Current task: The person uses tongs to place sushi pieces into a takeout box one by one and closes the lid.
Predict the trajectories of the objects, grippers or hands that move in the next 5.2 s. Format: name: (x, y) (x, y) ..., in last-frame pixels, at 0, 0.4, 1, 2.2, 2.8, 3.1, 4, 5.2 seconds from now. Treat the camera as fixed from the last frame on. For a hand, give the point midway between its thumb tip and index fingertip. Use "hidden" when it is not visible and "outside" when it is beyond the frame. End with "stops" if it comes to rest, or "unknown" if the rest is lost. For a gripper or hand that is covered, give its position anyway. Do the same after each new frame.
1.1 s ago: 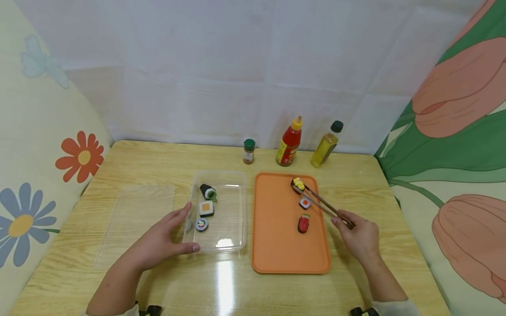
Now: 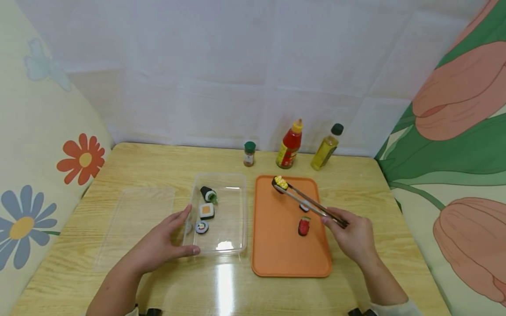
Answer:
metal tongs: (311, 204) (304, 202) (289, 199) (261, 196) (258, 193) (256, 187) (249, 180) (259, 180)
yellow-topped gunkan sushi: (280, 184) (272, 184) (254, 182) (230, 187) (227, 190) stops
right hand: (307, 213) (301, 211) (286, 208) (259, 203) (257, 195) (255, 188) (244, 176) (258, 176)

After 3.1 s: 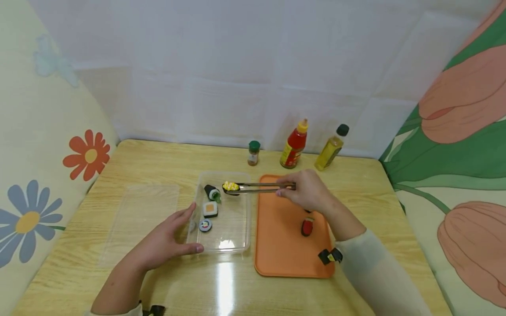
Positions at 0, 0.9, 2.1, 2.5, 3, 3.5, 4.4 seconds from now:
metal tongs: (260, 187) (253, 180) (264, 179) (273, 183) (280, 184) (296, 188) (322, 203)
right hand: (259, 187) (248, 175) (262, 175) (271, 181) (280, 185) (297, 192) (320, 207)

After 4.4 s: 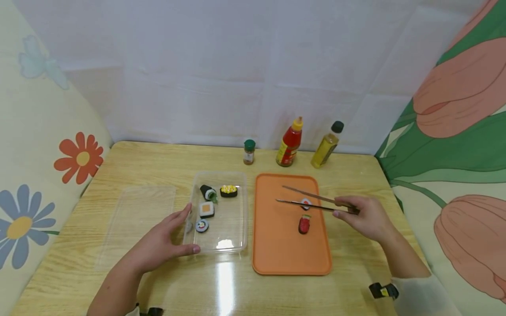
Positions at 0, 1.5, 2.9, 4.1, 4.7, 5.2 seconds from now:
metal tongs: (318, 201) (339, 215) (318, 205) (297, 195) (282, 193) (273, 193)
small maki roll with red center: (306, 204) (306, 203) (282, 195) (258, 189) (244, 190) (236, 194)
right hand: (316, 205) (337, 220) (318, 211) (298, 199) (283, 197) (274, 195)

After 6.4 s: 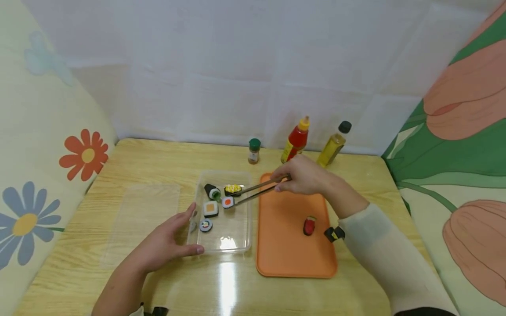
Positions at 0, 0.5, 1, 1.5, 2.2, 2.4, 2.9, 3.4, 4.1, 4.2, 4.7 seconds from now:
metal tongs: (258, 190) (251, 189) (250, 191) (257, 190) (273, 193) (280, 194) (290, 199) (303, 205) (326, 220) (329, 222) (341, 228)
right hand: (255, 185) (246, 185) (246, 186) (255, 185) (275, 190) (280, 194) (290, 201) (303, 209) (325, 224) (327, 226) (337, 233)

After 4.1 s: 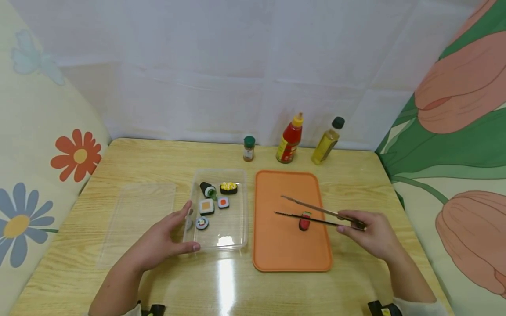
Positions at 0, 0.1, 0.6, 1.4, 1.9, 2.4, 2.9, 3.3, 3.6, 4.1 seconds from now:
metal tongs: (321, 215) (324, 217) (336, 223) (343, 231) (343, 231) (340, 225) (333, 214) (326, 207) (319, 201) (304, 195)
red nigiri sushi: (304, 222) (304, 222) (304, 222) (305, 221) (304, 220) (301, 214) (293, 206) (286, 199) (279, 194) (263, 190)
right hand: (319, 219) (322, 221) (332, 228) (339, 235) (340, 236) (338, 231) (332, 220) (326, 211) (320, 204) (306, 197)

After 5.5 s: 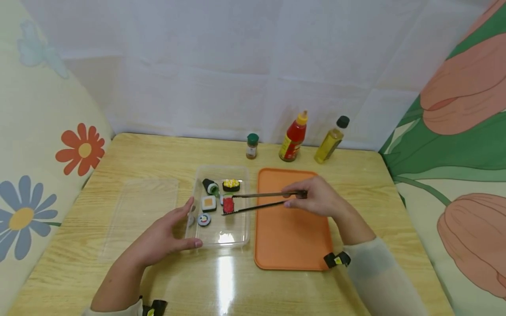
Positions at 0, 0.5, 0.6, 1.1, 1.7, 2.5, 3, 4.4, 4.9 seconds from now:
metal tongs: (265, 200) (256, 199) (254, 199) (247, 198) (246, 199) (252, 198) (262, 199) (305, 206) (316, 210)
red nigiri sushi: (229, 205) (223, 209) (222, 211) (221, 213) (224, 212) stops
right hand: (266, 198) (256, 194) (254, 193) (245, 192) (243, 191) (252, 192) (262, 195) (304, 210) (314, 215)

